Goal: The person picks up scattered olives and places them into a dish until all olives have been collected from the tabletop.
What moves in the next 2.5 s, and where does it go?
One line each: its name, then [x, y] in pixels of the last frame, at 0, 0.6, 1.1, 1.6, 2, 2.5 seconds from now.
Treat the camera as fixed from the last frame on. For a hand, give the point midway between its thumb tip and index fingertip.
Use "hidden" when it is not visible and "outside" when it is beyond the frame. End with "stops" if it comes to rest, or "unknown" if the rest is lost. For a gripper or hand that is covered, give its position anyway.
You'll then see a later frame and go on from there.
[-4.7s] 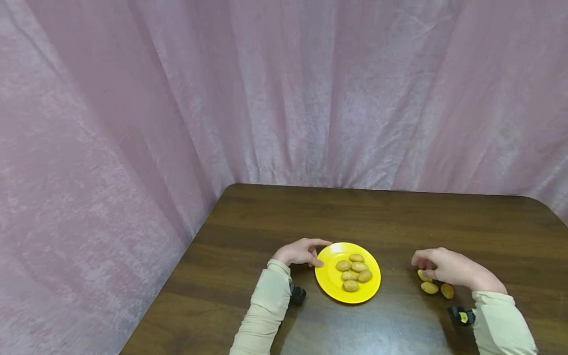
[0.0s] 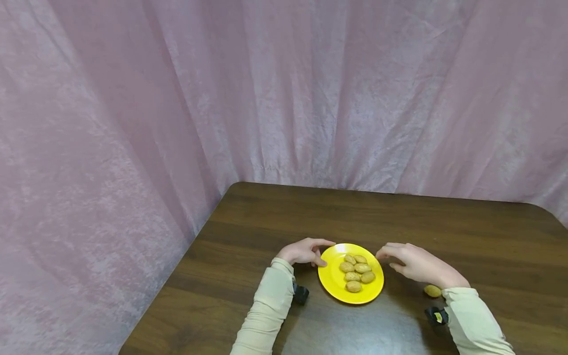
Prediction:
yellow-green olive: [432, 291] [432, 291] [432, 288] [429, 286] [411, 278] [372, 270]
right hand: [379, 262] [412, 283] [424, 290] [420, 287] [403, 280] [367, 273]

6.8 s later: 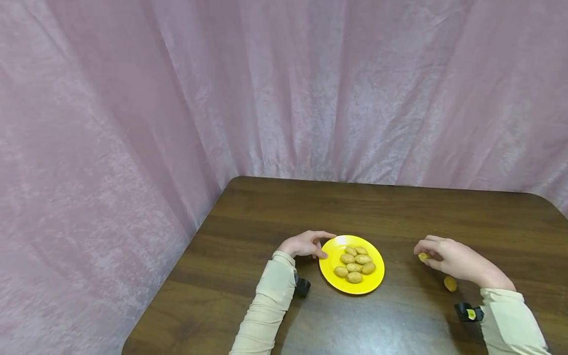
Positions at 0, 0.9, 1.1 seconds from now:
yellow-green olive: [423, 256] [361, 252] [350, 253]
right hand: [414, 259] [357, 254] [344, 254]

